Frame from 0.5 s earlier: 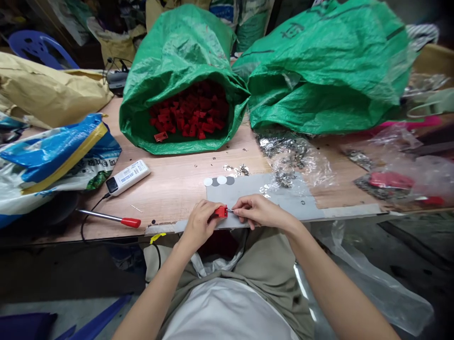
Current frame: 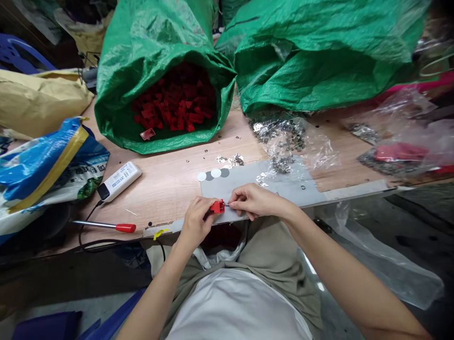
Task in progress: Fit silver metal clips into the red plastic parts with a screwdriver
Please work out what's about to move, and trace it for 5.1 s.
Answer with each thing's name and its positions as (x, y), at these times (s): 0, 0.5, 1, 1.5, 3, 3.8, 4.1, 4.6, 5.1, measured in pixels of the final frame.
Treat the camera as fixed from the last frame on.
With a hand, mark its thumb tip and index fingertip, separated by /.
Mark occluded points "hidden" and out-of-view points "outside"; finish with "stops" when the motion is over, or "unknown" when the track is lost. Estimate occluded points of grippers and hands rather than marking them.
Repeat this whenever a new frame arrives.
small yellow-handled screwdriver: (230, 204) (230, 204) (229, 205) (230, 204) (233, 198) (205, 211) (210, 181) (213, 192) (215, 206)
red plastic part: (218, 207) (218, 207) (219, 207) (219, 207) (199, 201) (184, 214) (206, 239) hidden hidden
left hand: (218, 211)/(222, 202) (218, 211)/(222, 202) (217, 211)/(222, 202) (217, 210)/(222, 203) (201, 199)/(198, 194) (178, 208)/(183, 218) (205, 234)/(202, 240) (215, 245)/(219, 232) (211, 231)/(217, 222)
right hand: (228, 207)/(233, 210) (229, 207)/(232, 210) (229, 207)/(233, 211) (229, 207)/(233, 211) (229, 199)/(222, 189) (199, 213)/(194, 205) (194, 168)/(196, 164) (194, 128)/(198, 124) (189, 122)/(193, 121)

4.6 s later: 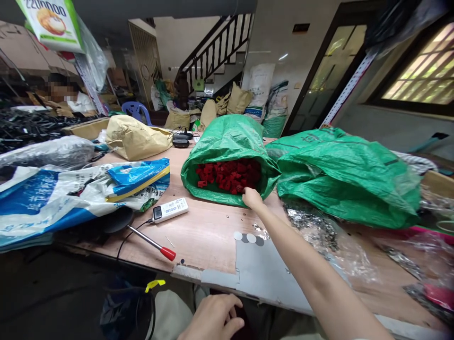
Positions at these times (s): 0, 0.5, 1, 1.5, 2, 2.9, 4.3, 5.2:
small yellow-handled screwdriver: (252, 256) (255, 270) (259, 289) (259, 226) (267, 237) (269, 261) (276, 289) (262, 293)
red plastic part: hidden hidden (237, 276) (236, 272) (227, 247) (241, 264) (253, 283) (249, 298)
left hand: (239, 324)/(244, 309) (242, 299)/(249, 293) (233, 272)/(247, 261) (244, 280)/(236, 265) (229, 248)/(225, 240) (249, 269)/(242, 259) (254, 291)/(256, 278) (255, 305)/(248, 292)
right hand: (239, 194)/(242, 192) (238, 189)/(240, 189) (242, 267)/(241, 275) (259, 226)/(256, 230) (252, 231)/(255, 238) (250, 250)/(254, 257) (268, 280)/(261, 293) (258, 300)/(257, 307)

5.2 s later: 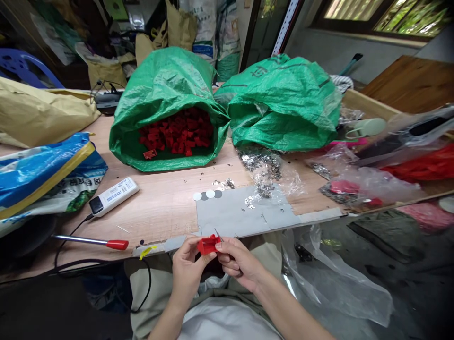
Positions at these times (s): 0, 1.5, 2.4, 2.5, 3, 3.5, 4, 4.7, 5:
small yellow-handled screwdriver: (219, 237) (222, 212) (223, 215) (223, 215) (221, 225) stops
red plastic part: (209, 246) (205, 224) stops
left hand: (214, 249)/(208, 241) (210, 228)/(208, 217) (209, 229)/(207, 219) (209, 229)/(207, 219) (210, 229)/(211, 220) stops
right hand: (214, 245)/(217, 249) (213, 219)/(215, 218) (213, 220)/(214, 223) (213, 219)/(214, 222) (220, 223)/(220, 229) (218, 222)/(220, 230) (219, 221)/(218, 229) stops

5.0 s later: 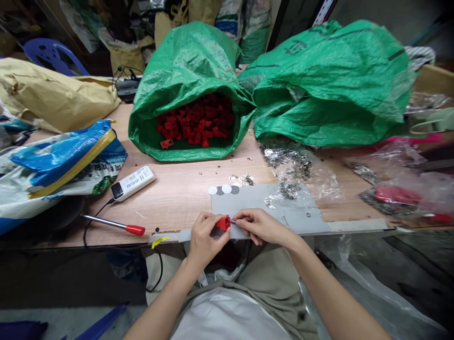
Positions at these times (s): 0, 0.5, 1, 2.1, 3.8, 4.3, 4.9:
small yellow-handled screwdriver: (235, 222) (236, 221) (236, 219) (237, 218) (241, 207) (241, 207) (251, 193)
red plastic part: (167, 144) (167, 144) (167, 144) (167, 144) hidden (172, 130) (213, 231)
left hand: (227, 227)/(228, 218) (226, 227)/(228, 219) (226, 228)/(227, 219) (225, 223)/(221, 216) (174, 145)/(166, 140) (174, 133)/(172, 132) (205, 225)/(216, 220)
right hand: (235, 221)/(233, 225) (233, 221)/(236, 227) (233, 220)/(235, 225) (234, 219)/(234, 221) (243, 211)/(238, 204) (244, 211)/(237, 204) (243, 191)/(241, 189)

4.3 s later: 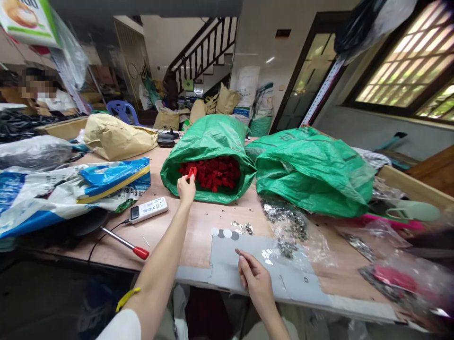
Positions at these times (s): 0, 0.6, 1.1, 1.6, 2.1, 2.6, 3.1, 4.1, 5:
small yellow-handled screwdriver: (238, 253) (249, 242) (238, 245) (222, 262) (219, 258) (225, 265) (235, 269) (276, 264) (269, 259)
red plastic part: (192, 174) (207, 274) (193, 258) (200, 266) (200, 267) (207, 273) (219, 270) (219, 266) (218, 265)
left hand: (194, 176)/(192, 175) (203, 263)/(213, 260) (195, 242)/(202, 247) (203, 248)/(206, 255) (205, 249)/(205, 256) (212, 250)/(214, 261) (222, 279)/(226, 266) (217, 273)/(224, 263) (220, 271)/(223, 262)
right hand: (241, 256)/(235, 250) (241, 238)/(240, 236) (226, 239)/(226, 240) (211, 259)/(208, 253) (205, 259)/(209, 259) (212, 261)/(221, 272) (227, 267)/(228, 280) (269, 262)/(271, 267) (267, 258)/(267, 263)

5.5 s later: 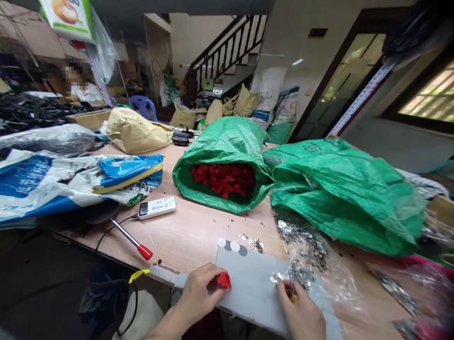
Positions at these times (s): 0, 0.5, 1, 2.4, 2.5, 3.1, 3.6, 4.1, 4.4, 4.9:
small yellow-handled screwdriver: (293, 293) (288, 291) (284, 289) (238, 272) (240, 274) (239, 286) (237, 283) stops
red plastic part: (223, 280) (224, 277) (222, 270) (222, 278) (222, 278) (224, 280) stops
left hand: (225, 289)/(229, 278) (232, 289)/(229, 273) (229, 281)/(227, 267) (220, 283)/(228, 273) (219, 283)/(228, 273) (223, 285)/(230, 277) stops

